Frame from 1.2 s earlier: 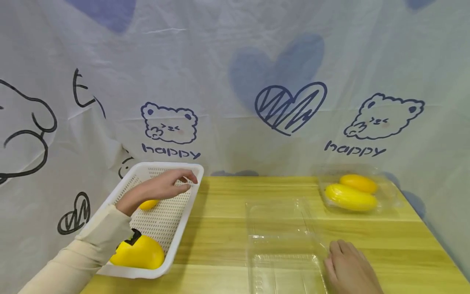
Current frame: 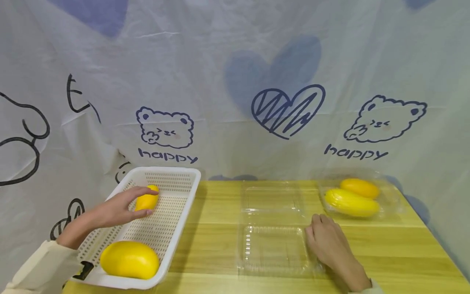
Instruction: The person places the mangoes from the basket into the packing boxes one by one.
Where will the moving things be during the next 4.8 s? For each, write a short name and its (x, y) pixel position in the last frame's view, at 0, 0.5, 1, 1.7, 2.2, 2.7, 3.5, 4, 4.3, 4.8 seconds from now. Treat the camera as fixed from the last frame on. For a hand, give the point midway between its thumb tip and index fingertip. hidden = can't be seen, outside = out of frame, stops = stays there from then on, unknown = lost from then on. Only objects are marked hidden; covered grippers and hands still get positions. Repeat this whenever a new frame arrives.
large yellow mango: (130, 260) (130, 260) (130, 260) (131, 260) (131, 253) (140, 235) (167, 209) (176, 197) (183, 190) (197, 177)
left hand: (158, 200) (154, 214) (149, 237) (144, 252) (143, 246) (151, 225) (174, 194) (176, 178) (178, 172) (193, 166)

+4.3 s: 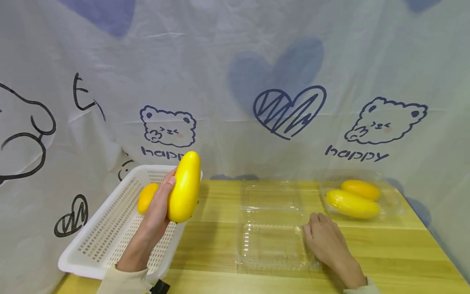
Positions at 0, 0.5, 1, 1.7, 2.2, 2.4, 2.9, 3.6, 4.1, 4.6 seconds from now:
large yellow mango: (185, 187) (199, 174) (205, 172) (211, 175) (221, 177) (228, 181) (240, 190) (257, 208) (266, 223) (269, 233)
left hand: (180, 170) (195, 165) (197, 161) (201, 162) (216, 168) (221, 171) (234, 179) (250, 195) (261, 207) (265, 216)

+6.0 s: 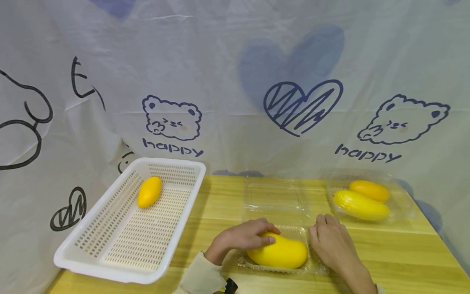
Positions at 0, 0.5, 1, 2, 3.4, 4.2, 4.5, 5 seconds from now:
left hand: (274, 232) (276, 231) (276, 230) (248, 206) (182, 166) (167, 172) (165, 178) (162, 184)

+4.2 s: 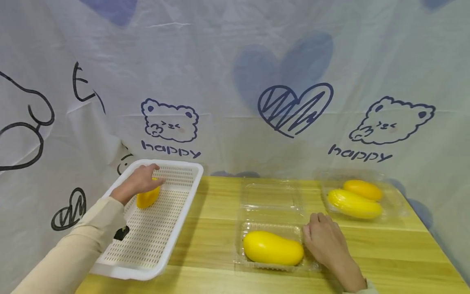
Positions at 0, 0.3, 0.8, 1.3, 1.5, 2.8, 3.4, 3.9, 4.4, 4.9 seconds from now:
small orange-yellow mango: (148, 194) (148, 194) (150, 193) (149, 193) (149, 193) (149, 180) (156, 172) (170, 169) (186, 171) (203, 173)
left hand: (165, 173) (163, 179) (161, 185) (160, 186) (159, 186) (157, 171) (164, 162) (177, 159) (194, 162) (208, 166)

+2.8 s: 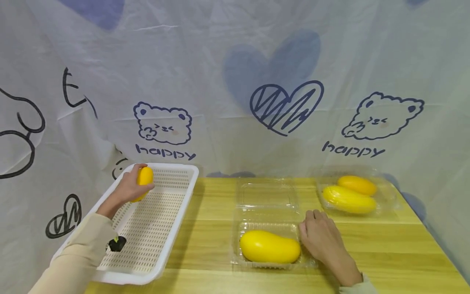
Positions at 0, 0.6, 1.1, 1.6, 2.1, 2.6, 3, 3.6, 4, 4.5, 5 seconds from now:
small orange-yellow mango: (142, 183) (149, 175) (163, 171) (178, 173) (194, 174) (197, 177) (203, 180) (215, 185) (225, 191) (239, 198) (253, 203)
left hand: (152, 174) (159, 165) (172, 161) (188, 164) (202, 167) (204, 168) (209, 169) (217, 169) (227, 172) (242, 183) (254, 195)

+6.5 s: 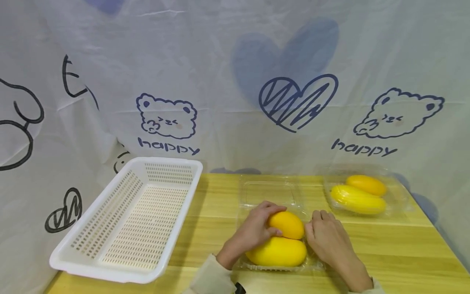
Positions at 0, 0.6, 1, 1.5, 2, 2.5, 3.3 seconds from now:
left hand: (280, 215) (280, 218) (276, 217) (272, 217) (256, 201) (234, 185) (238, 191)

